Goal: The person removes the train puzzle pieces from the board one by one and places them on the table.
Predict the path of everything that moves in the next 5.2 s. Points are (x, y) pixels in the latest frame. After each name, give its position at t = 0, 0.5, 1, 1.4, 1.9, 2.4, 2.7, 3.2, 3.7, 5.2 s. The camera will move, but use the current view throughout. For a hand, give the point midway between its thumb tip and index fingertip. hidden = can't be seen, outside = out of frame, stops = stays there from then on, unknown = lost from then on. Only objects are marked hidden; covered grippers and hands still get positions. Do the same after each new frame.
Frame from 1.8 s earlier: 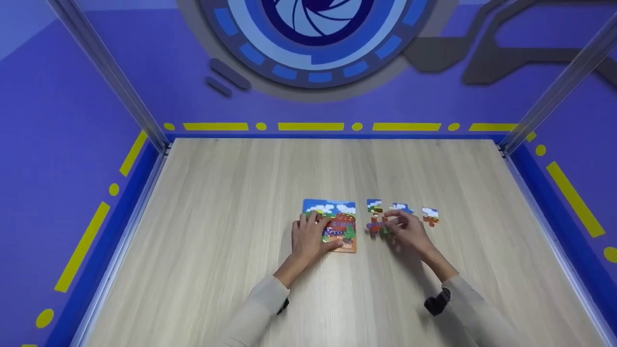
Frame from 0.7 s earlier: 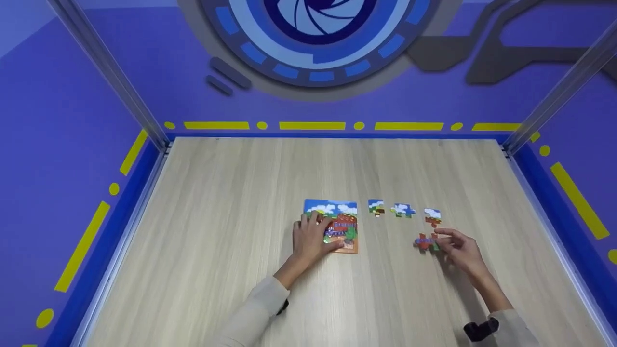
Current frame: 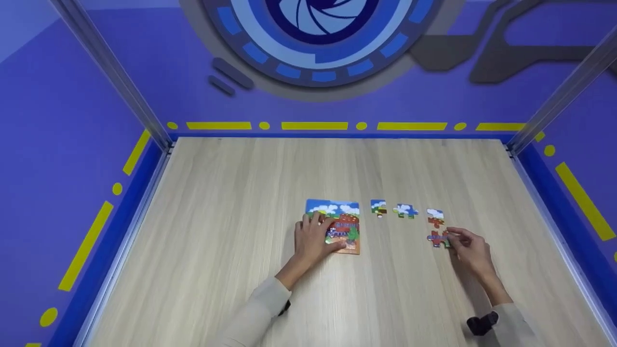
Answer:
left hand: (344, 234) (344, 234) (342, 233) (331, 231) stops
right hand: (450, 237) (444, 239) (446, 237) (436, 236) (381, 230) (341, 225) (336, 224) stops

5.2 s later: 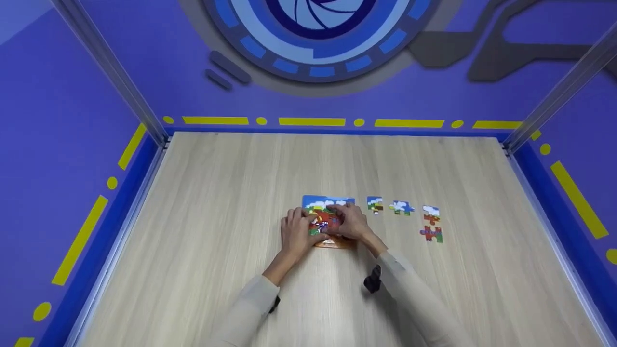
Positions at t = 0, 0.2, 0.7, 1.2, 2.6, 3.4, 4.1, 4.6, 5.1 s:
red train body puzzle piece with wheel: (325, 222) (325, 222) (327, 220) (328, 219) (373, 214) (395, 223) (406, 228) stops
right hand: (330, 222) (329, 222) (333, 219) (335, 217) (381, 215) (404, 224) (415, 229) stops

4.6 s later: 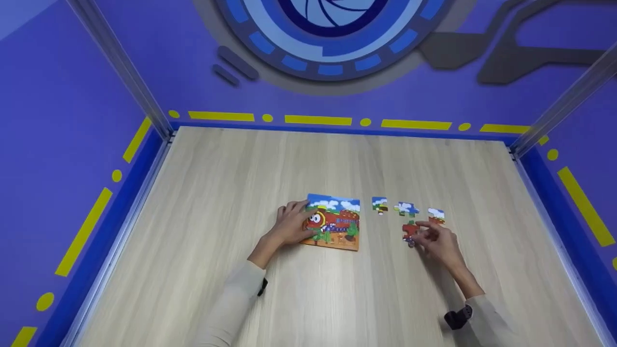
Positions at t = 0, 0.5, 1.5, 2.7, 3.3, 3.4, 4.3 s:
train face puzzle piece: (316, 220) (316, 220) (316, 220) (316, 220) (317, 219) (317, 218) (328, 216)
right hand: (418, 234) (416, 231) (392, 228) (324, 220) (324, 220) (324, 220) (338, 217)

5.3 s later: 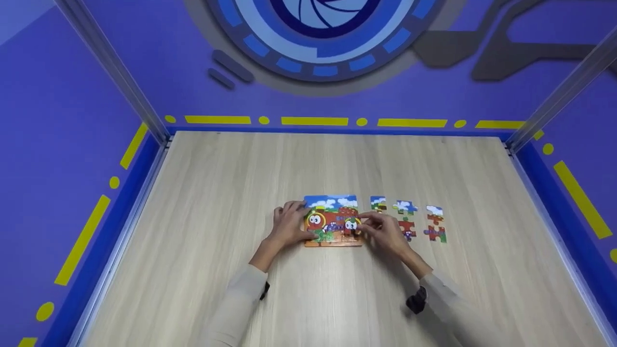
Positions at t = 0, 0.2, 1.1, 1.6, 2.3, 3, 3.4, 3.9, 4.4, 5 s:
train face puzzle piece: (352, 227) (361, 229) (380, 223) stops
left hand: (318, 225) (318, 225) (318, 224) (319, 225) (319, 225) (320, 224) (334, 236) stops
right hand: (361, 225) (370, 228) (389, 225) (390, 223) (389, 224) (377, 230) (357, 234) (349, 233) stops

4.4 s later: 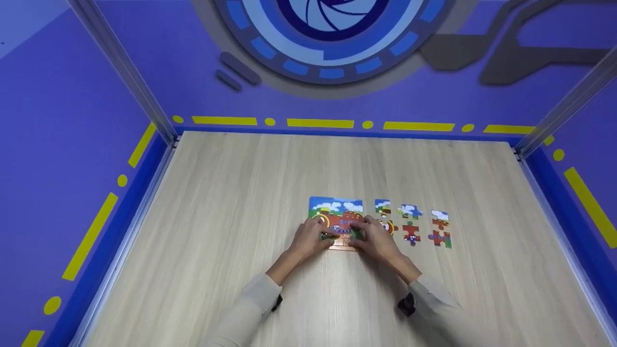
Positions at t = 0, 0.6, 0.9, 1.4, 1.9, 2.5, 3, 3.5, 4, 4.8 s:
orange corner puzzle piece with cactus: (353, 241) (352, 240) (352, 241) (355, 241) (367, 244) (393, 245) (415, 248) (442, 257) stops
right hand: (352, 236) (353, 235) (353, 235) (360, 235) (369, 238) (398, 241) (422, 242) (449, 254) (453, 262) (447, 262)

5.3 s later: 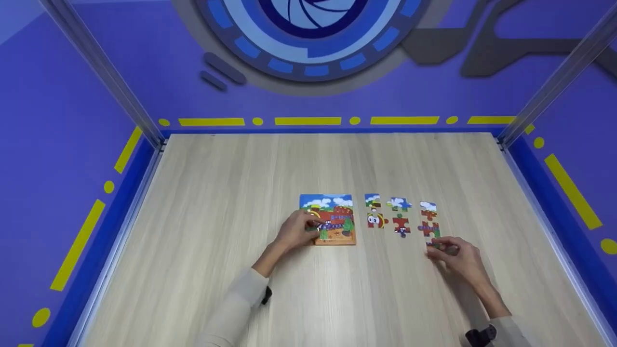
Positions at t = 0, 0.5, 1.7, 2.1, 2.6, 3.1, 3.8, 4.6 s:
orange and green edge puzzle piece: (329, 236) (329, 236) (327, 235) (327, 233) (327, 234) (332, 229) (346, 232) (375, 238)
right hand: (433, 249) (383, 241) (334, 233) (335, 234) (336, 234) (339, 232) (354, 231) (385, 235)

